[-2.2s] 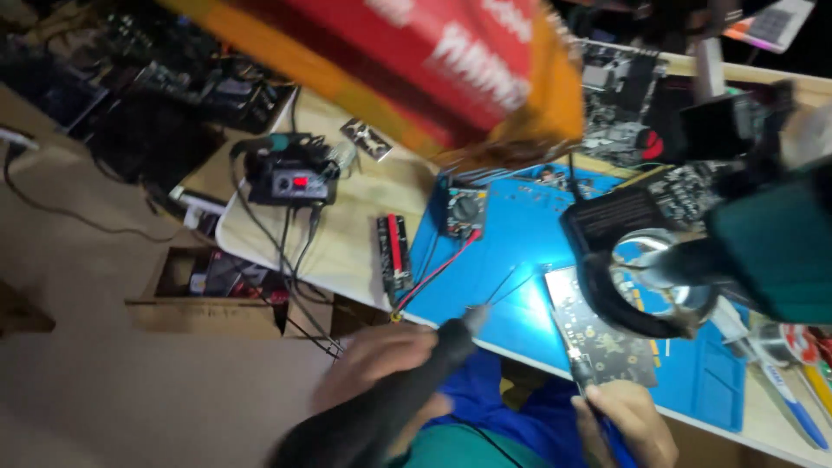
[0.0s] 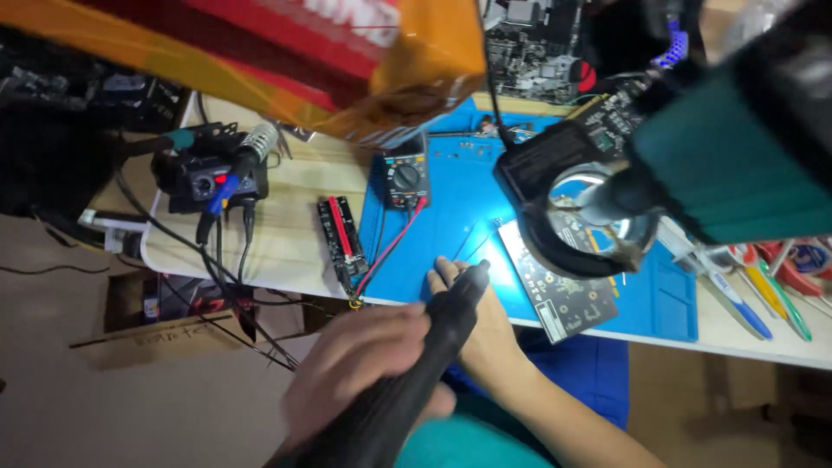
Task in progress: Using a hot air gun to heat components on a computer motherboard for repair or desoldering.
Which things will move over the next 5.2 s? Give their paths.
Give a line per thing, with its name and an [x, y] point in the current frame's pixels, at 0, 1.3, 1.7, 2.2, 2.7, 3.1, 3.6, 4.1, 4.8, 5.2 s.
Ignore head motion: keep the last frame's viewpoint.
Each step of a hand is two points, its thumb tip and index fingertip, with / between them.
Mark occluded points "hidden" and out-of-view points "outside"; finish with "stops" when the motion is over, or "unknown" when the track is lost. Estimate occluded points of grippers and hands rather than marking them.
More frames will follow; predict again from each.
black hot air gun: [410, 377] [453, 296] [453, 293] [455, 293] [434, 295] [434, 293] [442, 290] [444, 291] [448, 290] [452, 291]
dark metal tweezers: [468, 252] hidden [612, 314] [605, 284] hidden hidden hidden hidden hidden hidden
left hand: outside/[390, 441] [508, 286]/[496, 246] [516, 290]/[493, 244] [515, 289]/[496, 241] [500, 280]/[490, 242] [505, 284]/[487, 241] [513, 284]/[493, 235] stops
right hand: [449, 310]/[433, 274] [486, 329]/[480, 304] [588, 305]/[593, 288] [586, 278]/[590, 285] [597, 240]/[599, 236] [571, 262]/[573, 246] [570, 267]/[571, 242] [571, 247]/[569, 240] [570, 266]/[603, 295] [566, 260]/[606, 289]

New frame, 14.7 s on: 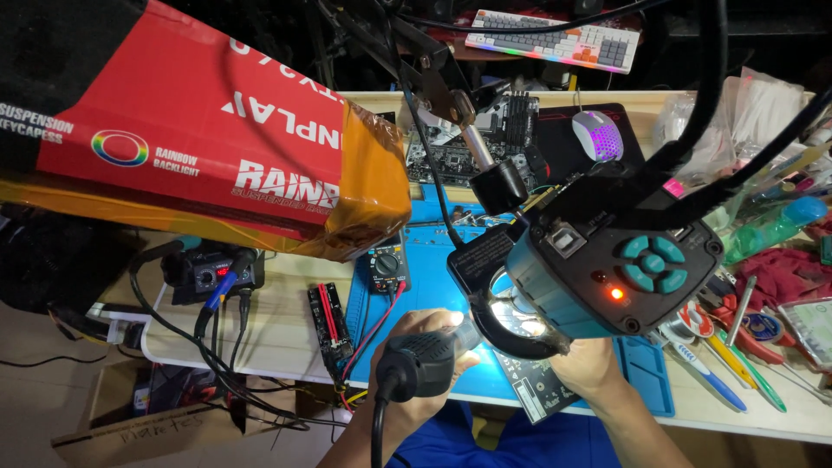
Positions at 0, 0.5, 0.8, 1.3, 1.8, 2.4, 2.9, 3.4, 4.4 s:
right hand: [549, 337]/[582, 364] [548, 337]/[582, 360] [544, 331]/[568, 347] [536, 321]/[535, 320] [537, 322]/[536, 314] [536, 320]/[536, 306] [548, 325]/[550, 344] [552, 330]/[563, 356] [543, 333]/[543, 311]

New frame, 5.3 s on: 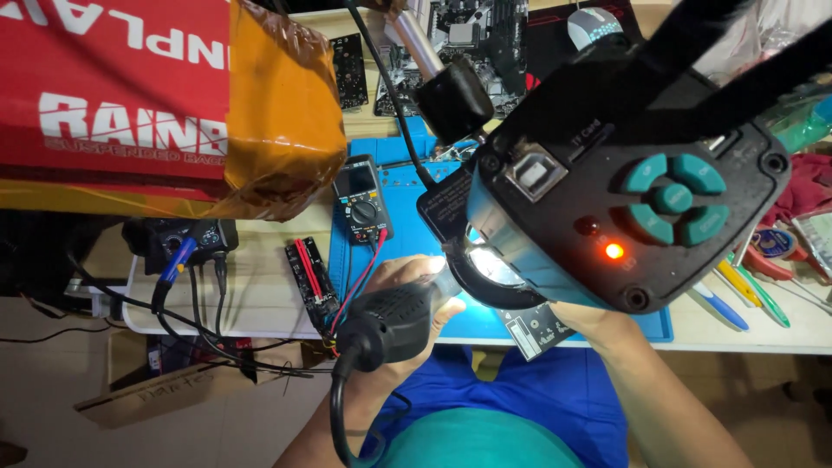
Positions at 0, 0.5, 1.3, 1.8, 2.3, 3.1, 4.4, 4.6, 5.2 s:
right hand: [556, 300]/[550, 285] [564, 317]/[555, 304] [556, 265]/[548, 256] [560, 259]/[555, 255] [542, 266]/[540, 248] [526, 264]/[525, 252] [550, 277]/[549, 255] [553, 278]/[552, 257] [541, 252]/[539, 228]

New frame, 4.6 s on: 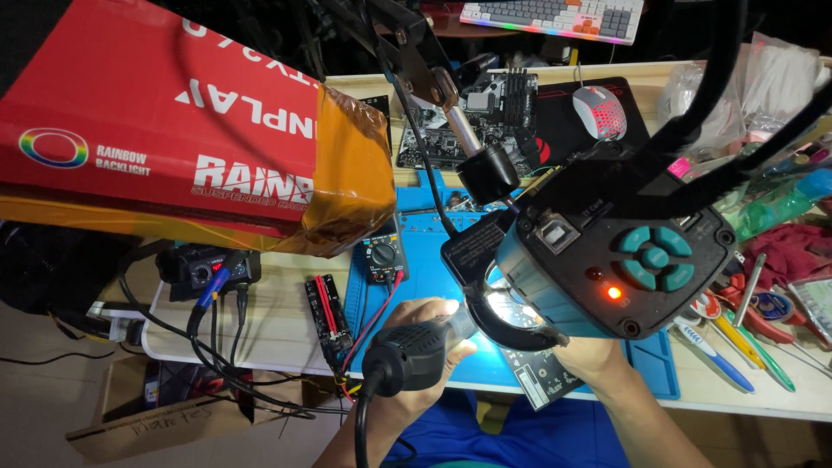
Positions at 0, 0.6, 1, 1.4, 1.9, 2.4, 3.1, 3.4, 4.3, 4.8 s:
black hot air gun: [410, 354] [410, 354] [408, 355] [397, 370] [494, 425] outside outside outside [653, 465] [619, 446]
dark metal tweezers: hidden hidden hidden [670, 363] [607, 325] [603, 354] stops
translucent flux syringe: hidden hidden hidden hidden [650, 295] [650, 295] [656, 299] [615, 312] [451, 363] [459, 362]
left hand: [480, 349]/[449, 308] [478, 350]/[451, 307] [478, 352]/[448, 310] [469, 355]/[448, 313] [522, 445]/[504, 412] outside/[700, 466] [644, 322]/[674, 312] [653, 309]/[673, 313] [447, 390]/[457, 348] [463, 381]/[471, 346]
right hand: [561, 325]/[560, 305] [550, 298]/[548, 276] [552, 291]/[549, 267] [646, 344]/[650, 335] [618, 349]/[615, 330] outside outside outside outside/[680, 466] outside/[644, 449]

